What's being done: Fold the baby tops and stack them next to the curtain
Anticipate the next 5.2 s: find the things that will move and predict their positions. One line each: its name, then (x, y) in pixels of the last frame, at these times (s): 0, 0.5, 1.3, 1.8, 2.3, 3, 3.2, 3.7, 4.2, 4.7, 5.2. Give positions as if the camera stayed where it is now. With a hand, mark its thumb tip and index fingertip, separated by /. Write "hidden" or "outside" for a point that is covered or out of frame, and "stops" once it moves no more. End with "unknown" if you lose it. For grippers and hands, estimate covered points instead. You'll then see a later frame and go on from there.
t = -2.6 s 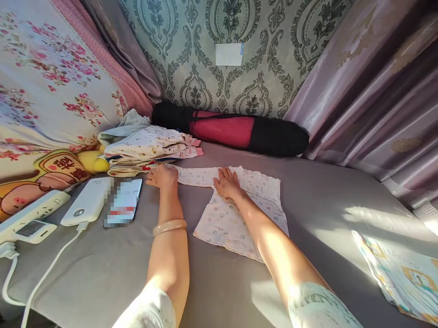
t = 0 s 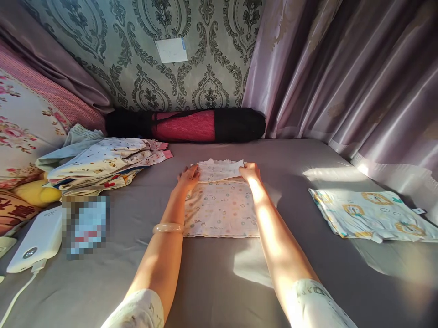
left hand: (198, 175)/(200, 169) (199, 171)/(202, 164) (213, 173)/(212, 167) (212, 169)/(209, 163) (211, 171)/(206, 165) (206, 170)/(199, 165) (207, 168)/(202, 162) (212, 173)/(205, 167) (207, 172)/(206, 165) (204, 170)/(205, 168) (208, 172)/(202, 167)
right hand: (240, 171)/(239, 172) (243, 169)/(240, 167) (217, 175)/(215, 167) (222, 169)/(223, 162) (224, 170)/(226, 164) (235, 169)/(240, 163) (235, 168)/(240, 163) (219, 166)/(224, 161) (214, 169)/(216, 160) (206, 170)/(207, 163) (215, 171)/(215, 162)

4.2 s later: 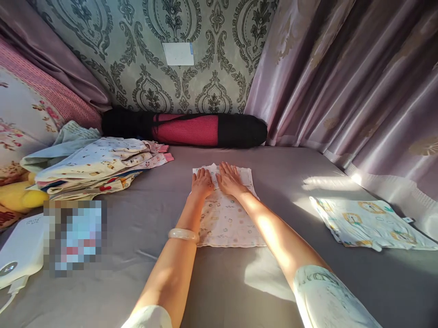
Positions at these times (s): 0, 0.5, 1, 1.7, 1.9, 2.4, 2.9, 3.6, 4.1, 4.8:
white baby top with small pastel print: (225, 206) (225, 206) (225, 206) (225, 206) (225, 206) (225, 206) (225, 206) (225, 202) (225, 203) (223, 188)
left hand: (210, 177)/(209, 170) (207, 175)/(207, 173) (212, 177)/(204, 171) (210, 180)/(203, 171) (213, 196)/(209, 183) (213, 240)/(212, 220) (218, 249)/(218, 245) (216, 238)/(216, 239) (189, 236)/(197, 234) (193, 185)/(190, 188)
right hand: (218, 174)/(219, 165) (209, 175)/(209, 167) (218, 176)/(218, 167) (240, 203)/(235, 190) (240, 204)/(236, 191) (248, 236)/(239, 218) (250, 252)/(242, 252) (246, 237)/(239, 236) (269, 230)/(266, 233) (256, 185)/(256, 190)

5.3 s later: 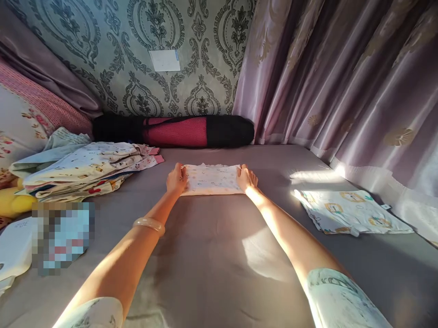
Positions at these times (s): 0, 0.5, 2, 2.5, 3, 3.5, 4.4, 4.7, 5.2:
left hand: (184, 169)/(183, 167) (186, 166)/(184, 166) (202, 175)/(196, 169) (196, 174)/(189, 169) (193, 174)/(187, 170) (197, 176)/(193, 170) (203, 176)/(199, 171) (203, 176)/(199, 170) (211, 178)/(209, 171)
right hand: (238, 169)/(240, 169) (238, 166)/(241, 166) (213, 175)/(214, 167) (225, 173)/(228, 167) (229, 174)/(231, 168) (224, 174)/(227, 167) (219, 175)/(220, 168) (219, 175)/(220, 168) (217, 176)/(215, 169)

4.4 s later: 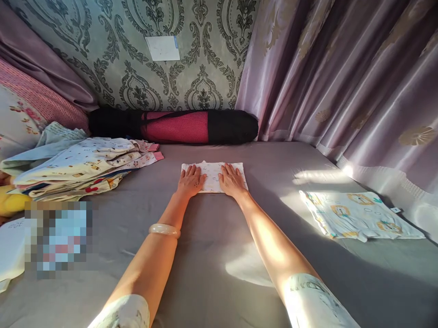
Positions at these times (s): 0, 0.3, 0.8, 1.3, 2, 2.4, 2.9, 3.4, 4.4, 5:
left hand: (204, 175)/(200, 169) (204, 175)/(200, 169) (212, 177)/(210, 170) (209, 176)/(209, 170) (196, 173)/(199, 165) (184, 164)/(188, 161) (175, 163)/(179, 161) (175, 164)/(178, 161) (171, 163)/(174, 160) (189, 167)/(193, 159)
right hand: (220, 174)/(222, 167) (220, 174)/(222, 167) (218, 175)/(217, 167) (216, 174)/(217, 167) (207, 173)/(209, 166) (200, 172)/(202, 165) (195, 171)/(197, 163) unknown

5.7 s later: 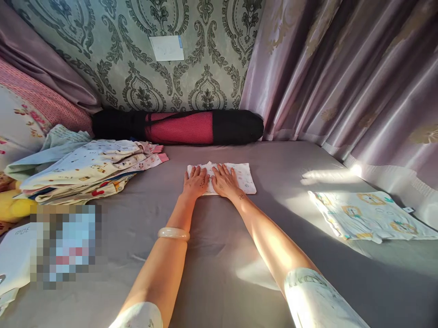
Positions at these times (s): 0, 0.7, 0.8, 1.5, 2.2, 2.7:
right hand: (213, 177)/(213, 168) (223, 173)/(224, 166) (223, 173)/(224, 166) (230, 172)/(234, 165) (236, 170)/(241, 165) (233, 169)/(238, 162)

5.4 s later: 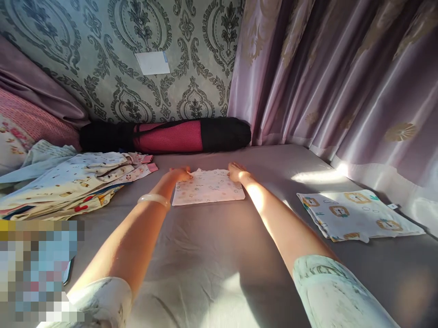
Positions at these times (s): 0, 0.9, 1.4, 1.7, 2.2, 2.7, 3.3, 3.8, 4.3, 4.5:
white baby top with small pastel print: (209, 187) (207, 162) (207, 194) (207, 196) (206, 199) (208, 196) (206, 193) stops
left hand: (191, 176)/(191, 173) (175, 160)/(184, 157) (174, 211)/(189, 205) (182, 212)/(188, 208) (179, 212)/(182, 212) (178, 213)/(182, 211) (187, 198)/(187, 201) (201, 189)/(202, 181) (195, 188)/(189, 181) (195, 188)/(188, 181)
right hand: (231, 175)/(229, 170) (240, 161)/(231, 158) (241, 200)/(230, 199) (239, 209)/(230, 201) (239, 211)/(231, 202) (240, 210)/(231, 200) (226, 190)/(222, 195) (206, 190)/(201, 182) (226, 182)/(226, 176) (226, 183)/(227, 176)

